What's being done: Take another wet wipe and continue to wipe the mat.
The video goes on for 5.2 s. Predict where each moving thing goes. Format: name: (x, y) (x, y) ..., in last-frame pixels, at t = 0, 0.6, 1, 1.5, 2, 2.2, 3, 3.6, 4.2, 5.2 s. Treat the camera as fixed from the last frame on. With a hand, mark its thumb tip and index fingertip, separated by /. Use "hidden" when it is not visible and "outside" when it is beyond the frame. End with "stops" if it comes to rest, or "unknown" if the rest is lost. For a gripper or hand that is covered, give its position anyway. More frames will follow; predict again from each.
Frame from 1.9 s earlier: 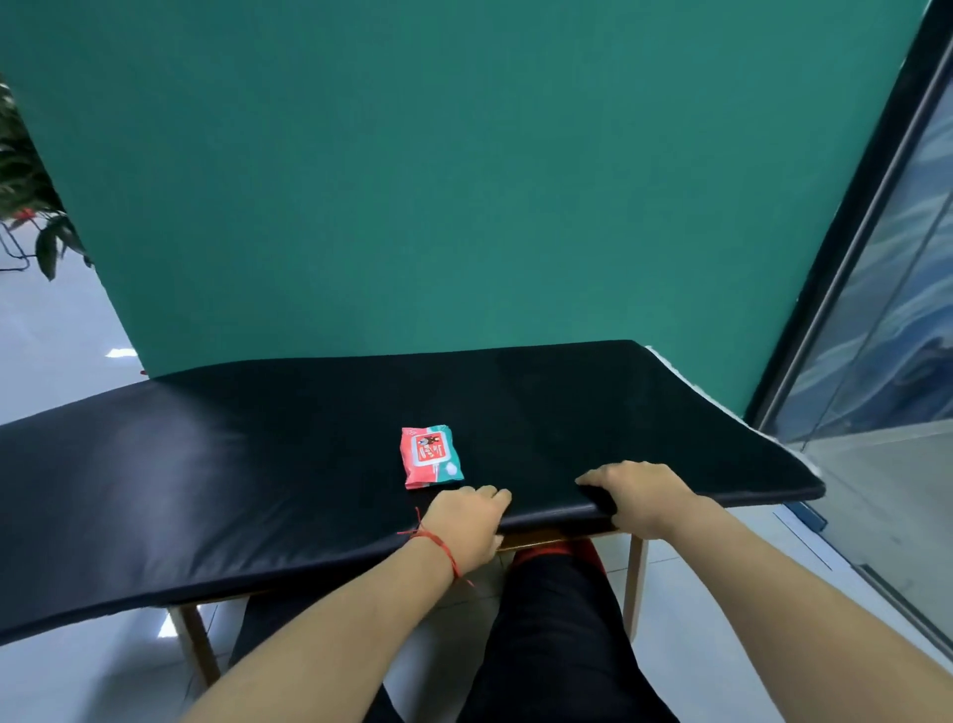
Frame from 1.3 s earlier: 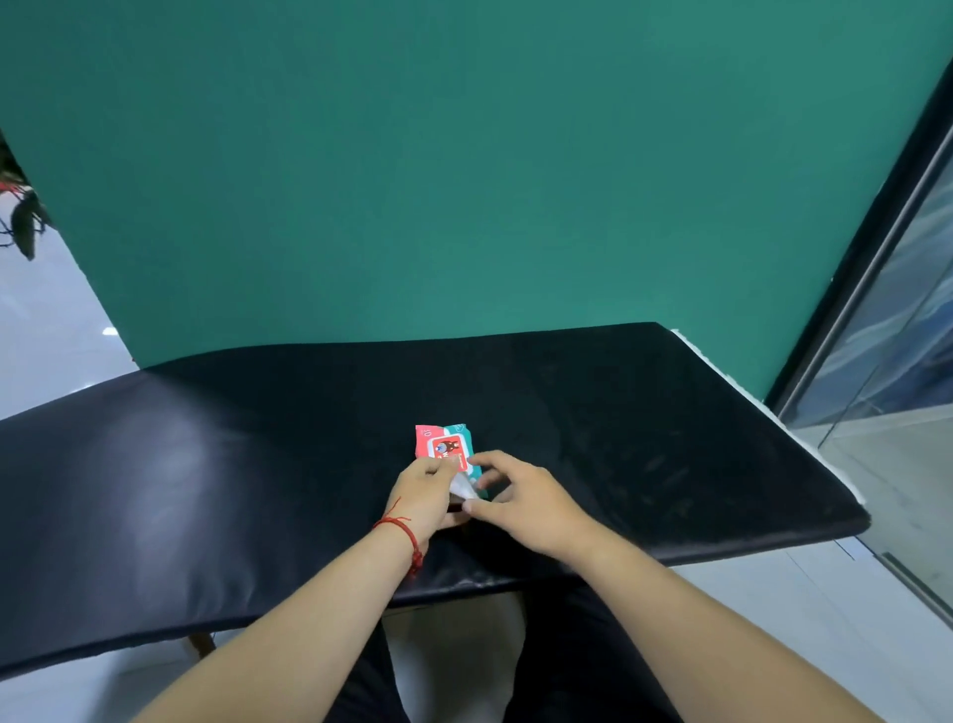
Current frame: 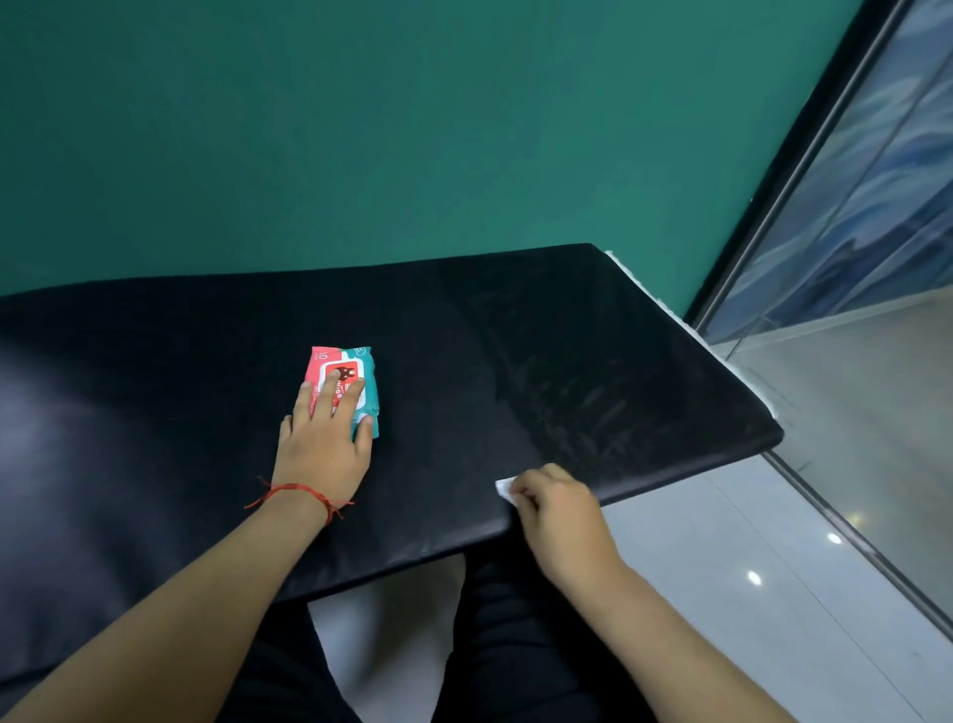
crumpled white wet wipe: (508, 489) (497, 471) (518, 453) (454, 453) (438, 462) (458, 429) (485, 389) (457, 380) (421, 380) (469, 338)
left hand: (363, 421)/(353, 383) (345, 423)/(332, 390) (345, 423)/(332, 391) (346, 422)/(333, 390) (347, 423)/(334, 390) (346, 424)/(333, 390) (347, 421)/(334, 388) (348, 420)/(333, 387) (346, 423)/(332, 389) (341, 410)/(328, 385)
right hand: (516, 498)/(512, 499) (516, 489)/(506, 488) (530, 451)/(529, 455) (467, 458)/(460, 461) (461, 461)/(446, 464) (471, 432)/(463, 435) (496, 393)/(488, 397) (470, 386)/(457, 387) (440, 383)/(425, 388) (484, 344)/(470, 346)

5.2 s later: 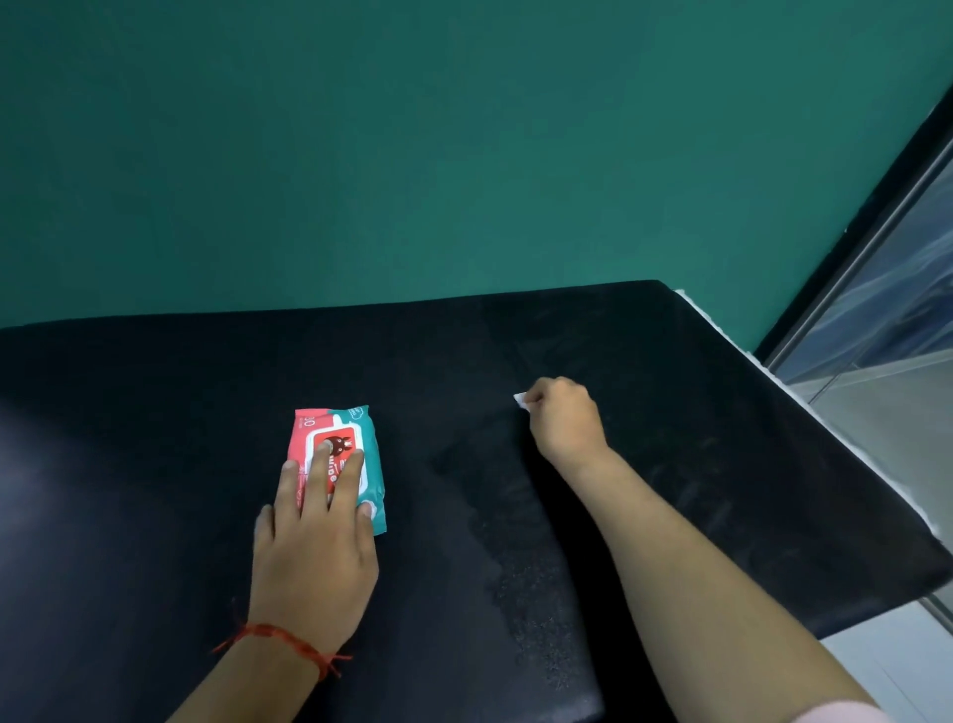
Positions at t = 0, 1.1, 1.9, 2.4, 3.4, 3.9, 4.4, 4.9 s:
crumpled white wet wipe: (523, 401) (466, 469) (507, 429) (514, 392) (455, 422) (409, 427) (477, 368) (501, 361)
left hand: (360, 509)/(346, 467) (336, 446)/(326, 405) stops
right hand: (541, 411)/(523, 411) (466, 475)/(447, 462) (525, 429)/(515, 436) (519, 395)/(512, 395) (465, 422)/(454, 425) (418, 426)/(407, 428) (483, 367)/(473, 370) (510, 361)/(497, 364)

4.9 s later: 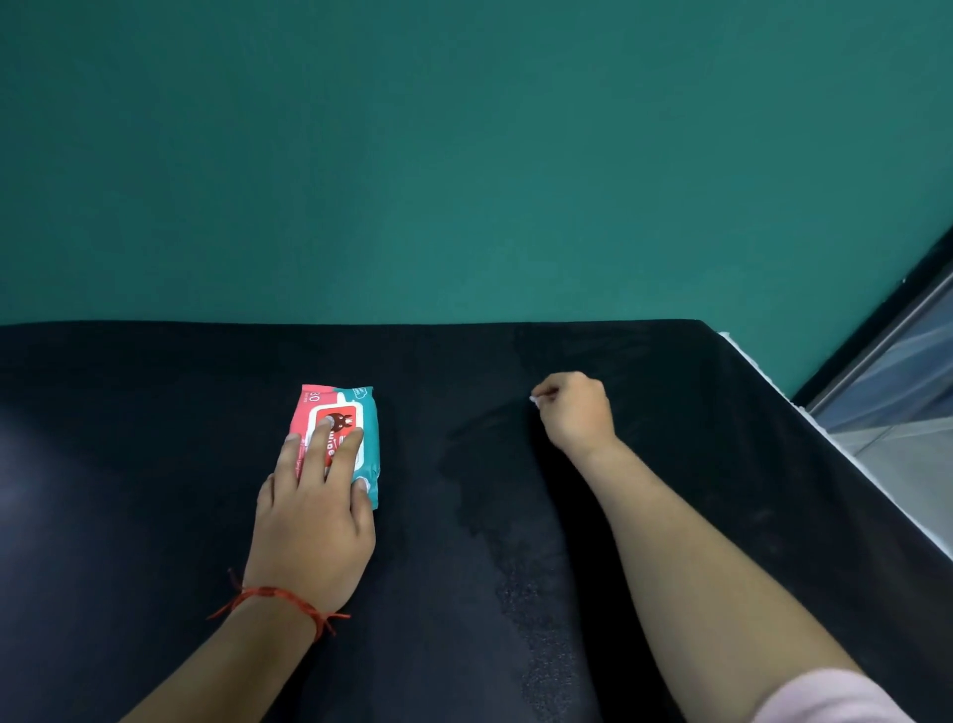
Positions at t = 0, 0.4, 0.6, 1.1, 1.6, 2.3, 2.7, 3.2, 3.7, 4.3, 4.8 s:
crumpled white wet wipe: (535, 400) (446, 431) (518, 394) (462, 404) (431, 391) (426, 373) (504, 343) (436, 359) (472, 324) (428, 406) (349, 464)
left hand: (356, 486)/(348, 443) (356, 485)/(347, 441) (356, 485)/(348, 443) (357, 483)/(348, 441) (356, 484)/(348, 443) (356, 485)/(347, 440) (356, 484)/(349, 438) (357, 478)/(355, 429) (355, 476)/(351, 426) (351, 472)/(350, 426) (360, 480)/(366, 426)
right hand: (545, 400)/(531, 403) (455, 430)/(447, 433) (526, 394)/(516, 397) (465, 406)/(463, 406) (440, 390)/(432, 396) (436, 372)/(427, 376) (519, 345)/(506, 344) (446, 357)/(437, 361) (486, 327)/(473, 327) (433, 403)/(429, 406) (357, 451)/(343, 446)

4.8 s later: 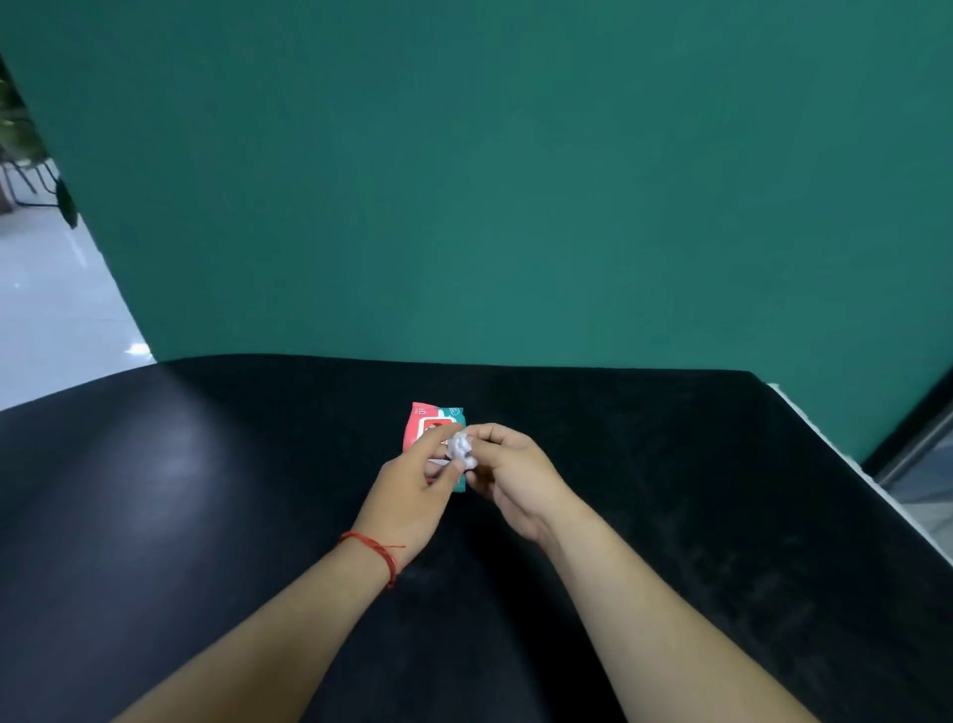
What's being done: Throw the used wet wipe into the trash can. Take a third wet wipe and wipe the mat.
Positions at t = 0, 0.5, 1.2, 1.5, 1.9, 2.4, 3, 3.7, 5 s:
pink and teal wet wipe pack: (435, 443) (435, 443) (435, 443) (435, 443) (435, 443) (438, 444) (438, 458) (432, 600) (452, 609)
crumpled white wet wipe: (460, 450) (48, 605) outside hidden hidden hidden hidden hidden hidden
left hand: (466, 462)/(471, 427) (67, 583)/(89, 615) outside outside (40, 703)/(52, 656) (397, 489)/(395, 465) (450, 489)/(430, 465) (406, 666)/(404, 628) (460, 612)/(437, 594)
right hand: (462, 445)/(453, 441) (73, 606)/(60, 587) outside outside (107, 677)/(89, 651) (428, 487)/(427, 465) (462, 486)/(465, 456) (447, 638)/(449, 598) (489, 587)/(468, 580)

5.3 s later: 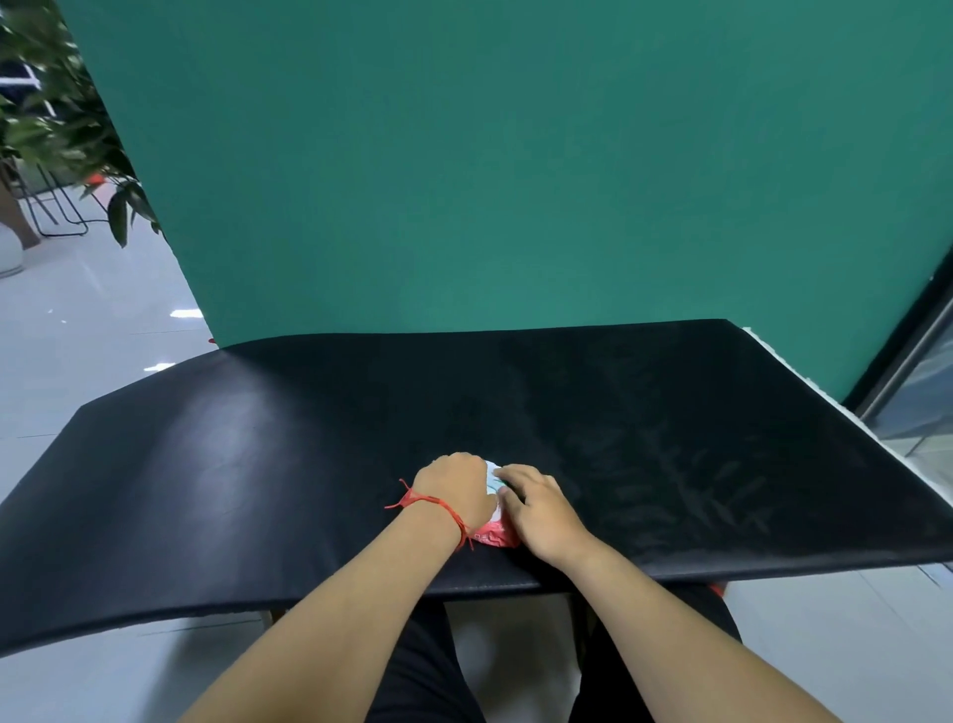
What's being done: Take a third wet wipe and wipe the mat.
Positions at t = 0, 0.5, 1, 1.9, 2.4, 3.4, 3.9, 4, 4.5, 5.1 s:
pink and teal wet wipe pack: (490, 513) (481, 509) (465, 504) (470, 508) (486, 510) (493, 509) (496, 501) (520, 476) (659, 417) (681, 439)
white wet wipe sheet: hidden hidden hidden (464, 482) (528, 445) (562, 477) (561, 469) (579, 464) (668, 438) (582, 449)
left hand: (488, 487)/(480, 479) (456, 467)/(452, 477) (430, 479)/(436, 493) (430, 485)/(436, 496) (453, 478)/(463, 483) (478, 497)/(483, 503) (504, 527)/(501, 470) (533, 499)/(517, 459) (641, 420)/(642, 423) (563, 435)/(570, 443)
right hand: (507, 487)/(497, 472) (502, 507)/(490, 472) (475, 486)/(468, 488) (486, 459)/(483, 470) (549, 429)/(523, 424) (577, 457)/(551, 454) (579, 450)/(555, 445) (598, 446)/(573, 439) (693, 400)/(649, 410) (611, 449)/(591, 448)

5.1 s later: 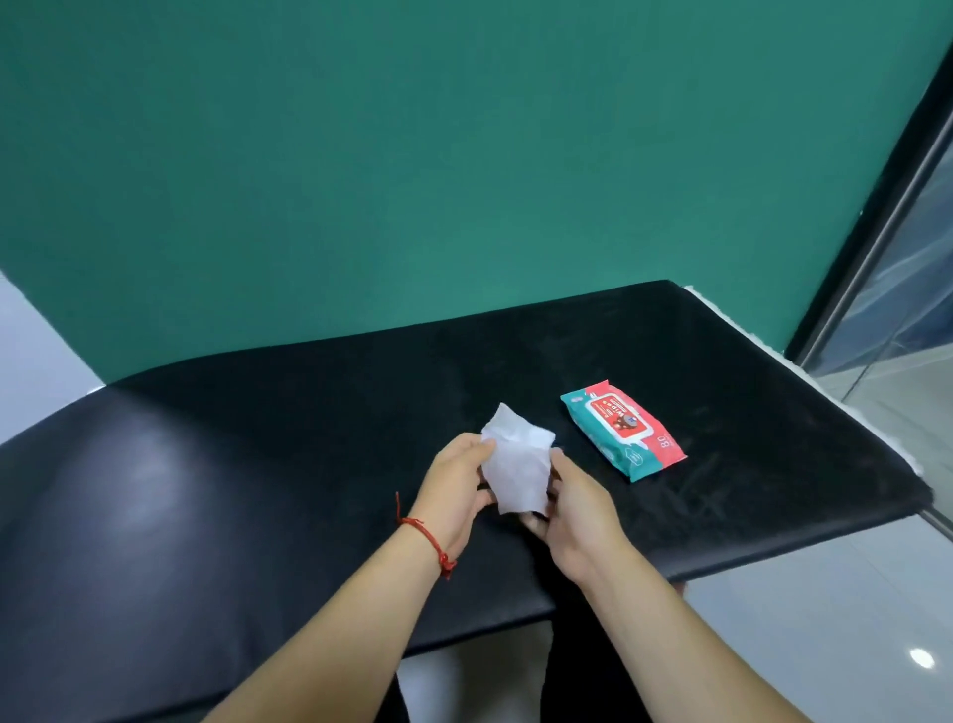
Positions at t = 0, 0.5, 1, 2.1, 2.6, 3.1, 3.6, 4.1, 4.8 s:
white wet wipe sheet: (517, 461) (454, 530) (429, 524) (440, 532) (465, 523) (430, 558) (433, 522) (444, 559) (557, 516)
left hand: (493, 448)/(501, 456) (461, 498)/(460, 513) (399, 511)/(405, 526) (404, 523)/(402, 542) (458, 529)/(473, 533) (409, 514)/(432, 524) (400, 539)/(434, 529) (402, 533)/(438, 525) (407, 546)/(429, 518)
right hand: (549, 455)/(528, 456) (456, 495)/(449, 485) (483, 513)/(520, 514) (476, 499)/(470, 498) (446, 456)/(443, 439) (442, 518)/(430, 540) (469, 513)/(465, 481) (484, 525)/(435, 534) (569, 506)/(554, 493)

